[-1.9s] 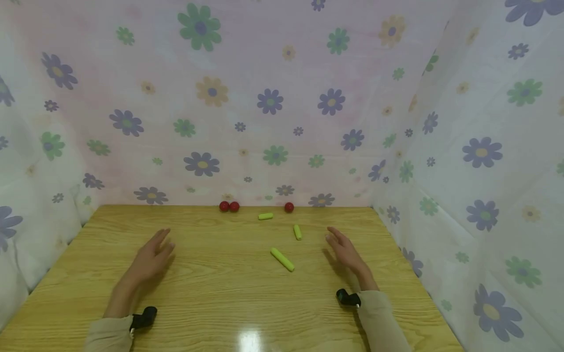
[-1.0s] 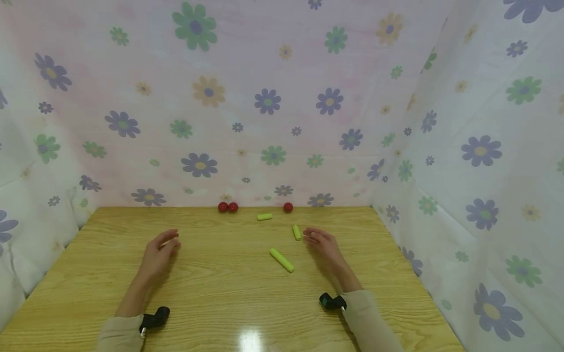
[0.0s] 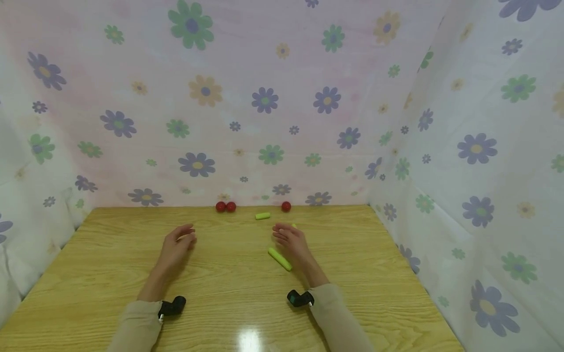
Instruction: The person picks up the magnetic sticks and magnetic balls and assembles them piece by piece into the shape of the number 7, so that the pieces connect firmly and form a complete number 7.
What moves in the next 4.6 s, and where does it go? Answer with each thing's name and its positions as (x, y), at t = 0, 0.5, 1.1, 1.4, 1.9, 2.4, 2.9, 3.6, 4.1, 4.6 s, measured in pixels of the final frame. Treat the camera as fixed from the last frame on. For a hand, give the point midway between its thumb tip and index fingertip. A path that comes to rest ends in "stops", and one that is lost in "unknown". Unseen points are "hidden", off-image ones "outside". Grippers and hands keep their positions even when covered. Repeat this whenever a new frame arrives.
left hand: (196, 230) (200, 226) (204, 222) (205, 222) (208, 218) (214, 213) (219, 209) (223, 205) (220, 207) (220, 214)
right hand: (284, 228) (281, 227) (277, 223) (276, 219) (273, 215) (271, 216) (270, 219) (272, 218) stops

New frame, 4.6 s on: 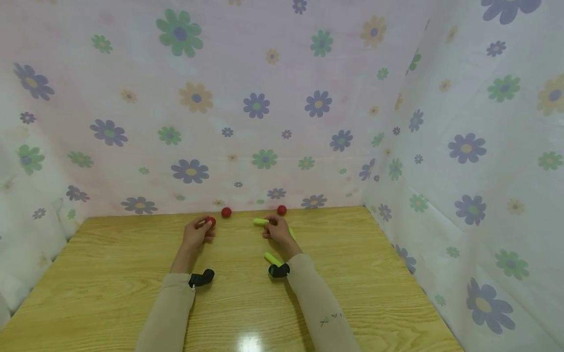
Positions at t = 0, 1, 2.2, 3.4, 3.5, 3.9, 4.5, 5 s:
short green magnetic stick: (261, 222) (256, 223) (242, 231) stops
red magnetic ball: (211, 222) (224, 230) (227, 235) stops
left hand: (215, 220) (228, 229) (232, 233) stops
right hand: (270, 222) (264, 222) (252, 229) (253, 233) (255, 234) (255, 234) (266, 233) (282, 227)

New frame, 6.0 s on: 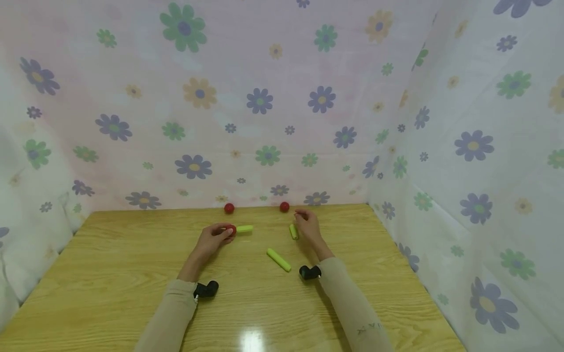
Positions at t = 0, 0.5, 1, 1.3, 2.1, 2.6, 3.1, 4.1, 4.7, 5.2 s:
red magnetic ball: (284, 207) (284, 207) (284, 207) (284, 207) (284, 207) (284, 208) (285, 208) (280, 211) (271, 219) (262, 227)
right hand: (301, 214) (300, 213) (297, 211) (296, 209) (291, 206) (289, 207) (290, 208) (285, 211) (277, 219) (267, 225)

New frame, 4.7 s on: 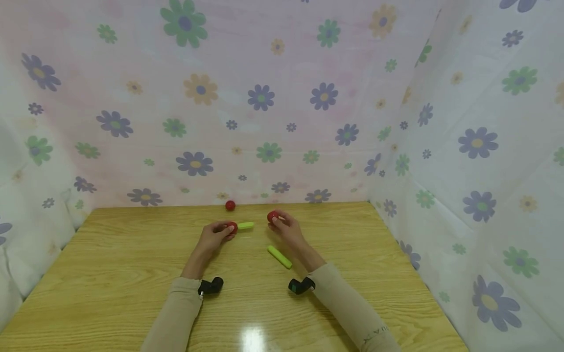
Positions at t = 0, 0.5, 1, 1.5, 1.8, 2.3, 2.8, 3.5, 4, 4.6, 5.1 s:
red magnetic ball: (272, 217) (264, 224) (259, 223) (257, 223) (262, 221) (260, 220) (259, 223) stops
right hand: (278, 216) (268, 223) (263, 222) (263, 220) (267, 219) (266, 219) (265, 222) stops

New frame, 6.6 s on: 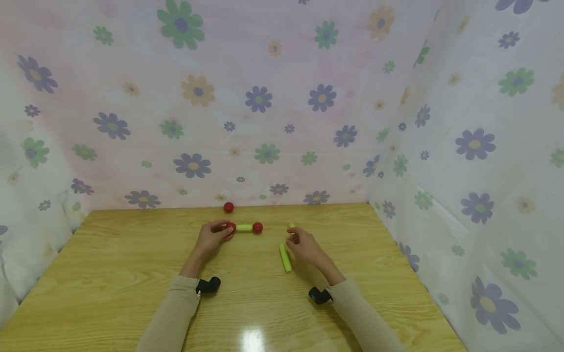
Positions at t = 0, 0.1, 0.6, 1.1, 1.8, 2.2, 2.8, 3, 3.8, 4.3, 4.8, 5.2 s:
long green magnetic stick: (285, 258) (285, 258) (285, 258) (284, 258) (282, 256) (281, 254) (283, 252) (283, 252) (269, 261) (261, 263) (258, 257) (256, 250)
right hand: (291, 237) (291, 240) (291, 249) (288, 254) (286, 253) (285, 252) (286, 248) (287, 248) (275, 257) (268, 258) (264, 253) (261, 248)

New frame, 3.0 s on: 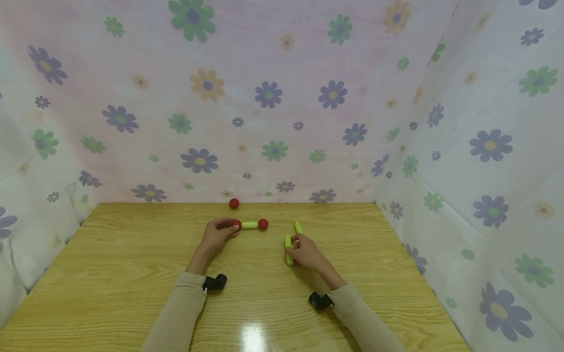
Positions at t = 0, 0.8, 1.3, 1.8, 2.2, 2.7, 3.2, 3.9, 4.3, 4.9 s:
long green magnetic stick: (289, 250) (274, 259) (267, 261) (263, 255) (262, 248) (260, 243) stops
right hand: (292, 246) (280, 255) (273, 256) (269, 251) (266, 246) (267, 240) stops

